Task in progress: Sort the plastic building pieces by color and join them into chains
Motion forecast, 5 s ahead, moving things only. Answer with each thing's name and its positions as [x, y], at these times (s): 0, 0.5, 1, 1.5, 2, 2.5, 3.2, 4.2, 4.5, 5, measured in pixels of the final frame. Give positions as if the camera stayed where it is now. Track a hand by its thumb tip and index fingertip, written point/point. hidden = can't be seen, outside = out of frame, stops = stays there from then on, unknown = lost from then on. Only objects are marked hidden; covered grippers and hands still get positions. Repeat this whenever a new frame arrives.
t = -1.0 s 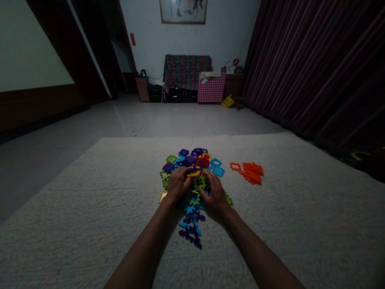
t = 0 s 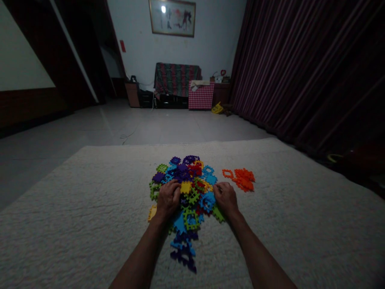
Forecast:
linked yellow plastic pieces: [208, 186] [206, 185] [208, 184] [216, 178] [225, 192] stops
solid yellow square piece: [186, 187] [186, 187] [186, 187] [186, 187] [186, 187] [186, 187] [186, 187] [186, 185] [186, 182] [225, 180]
left hand: [177, 188]/[181, 187] [178, 188]/[181, 187] [174, 184]/[177, 183] [157, 180]/[158, 178] stops
right hand: [214, 186]/[213, 187] [207, 187]/[209, 185] [207, 187]/[207, 180] [221, 178]/[219, 173] [228, 178]/[223, 175] [231, 176]/[229, 175] [236, 177]/[232, 173] [187, 193]/[186, 185] [191, 187]/[187, 186] [228, 182]/[227, 176]

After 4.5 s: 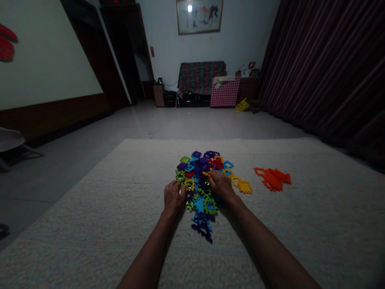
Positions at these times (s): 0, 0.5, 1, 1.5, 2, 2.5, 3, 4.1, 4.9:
solid yellow square piece: [206, 173] [245, 176] [243, 181] [239, 182] [239, 184] hidden hidden hidden hidden
left hand: [183, 186]/[184, 189] [185, 188]/[185, 187] [186, 188]/[187, 186] [187, 187]/[188, 185] [187, 187]/[189, 185] [184, 187]/[188, 184] [181, 182]/[182, 179] stops
right hand: [211, 177]/[207, 176] [248, 177]/[248, 173] [244, 185]/[246, 179] [243, 180]/[243, 176] [242, 188]/[237, 182] [242, 187]/[238, 184] [243, 187]/[239, 185] [209, 193]/[204, 187] [206, 194]/[203, 188]

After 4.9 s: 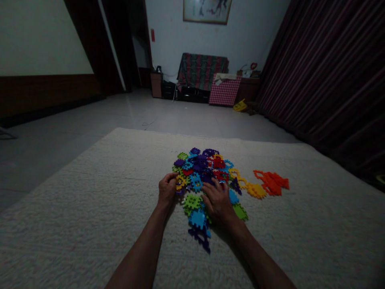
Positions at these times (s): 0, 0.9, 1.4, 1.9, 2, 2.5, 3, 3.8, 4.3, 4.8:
solid yellow square piece: hidden hidden hidden [201, 181] [201, 178] [188, 181] [189, 182] [249, 183] [250, 179] [250, 179]
right hand: [205, 195]/[201, 188] [208, 195]/[202, 189] [200, 188]/[197, 179] [201, 185]/[202, 180] [206, 182]/[205, 178] [193, 182]/[194, 181] [196, 181]/[195, 180] [250, 174]/[249, 172] unknown

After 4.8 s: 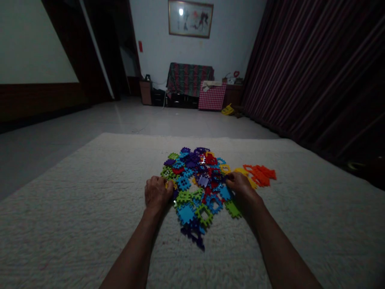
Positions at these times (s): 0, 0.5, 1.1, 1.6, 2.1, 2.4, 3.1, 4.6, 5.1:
solid yellow square piece: [170, 185] [173, 185] [171, 177] [171, 174] [171, 174] [172, 176] [175, 178] stops
left hand: [169, 181]/[166, 184] [169, 181]/[169, 184] [166, 173]/[166, 174] [167, 176]/[167, 171] [168, 177]/[167, 168] [169, 179]/[168, 168] [172, 182]/[173, 172] stops
right hand: [228, 181]/[226, 181] [228, 181]/[227, 174] [228, 196]/[226, 188] [222, 193]/[218, 190] [222, 191]/[216, 188] [214, 193]/[214, 184] [213, 202]/[211, 195] [207, 189]/[204, 185] [215, 185]/[211, 181]

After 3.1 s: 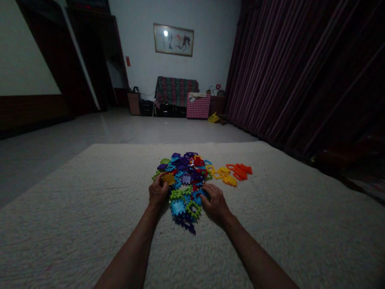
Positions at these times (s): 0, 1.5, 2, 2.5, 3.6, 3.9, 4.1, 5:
solid yellow square piece: [168, 178] [169, 178] [169, 179] [174, 175] [221, 174] stops
small yellow plastic piece: hidden [187, 180] [187, 180] [227, 176] hidden hidden hidden hidden
left hand: [166, 182]/[166, 174] [167, 181]/[166, 173] [167, 181]/[164, 173] [173, 177]/[170, 170] [186, 179]/[184, 181] [185, 178]/[182, 179] [186, 176]/[182, 178] [207, 169]/[204, 170]
right hand: [202, 195]/[200, 190] [196, 185]/[194, 182] [203, 181]/[200, 179] [225, 176]/[221, 173] [227, 183]/[224, 173] [227, 184]/[224, 174] [227, 183]/[224, 174] [234, 180]/[231, 173]

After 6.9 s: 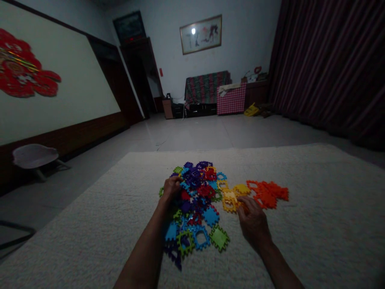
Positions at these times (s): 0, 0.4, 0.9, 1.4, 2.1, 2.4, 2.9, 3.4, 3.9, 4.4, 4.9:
perforated yellow square piece: hidden [176, 175] [173, 172] [186, 180] [230, 201] [230, 201] [230, 201] [230, 201] [230, 201] hidden hidden
solid yellow square piece: hidden hidden hidden hidden hidden hidden [201, 175] [202, 174] [199, 175] [231, 195] [230, 200]
left hand: [176, 183]/[182, 181] [178, 179]/[180, 174] [170, 172]/[173, 170] [182, 178]/[184, 181] [207, 181]/[211, 177] [205, 178]/[203, 170] [195, 183]/[192, 182] [199, 180]/[197, 180] [195, 173]/[195, 176] [221, 185]/[224, 188] [216, 189]/[215, 184]

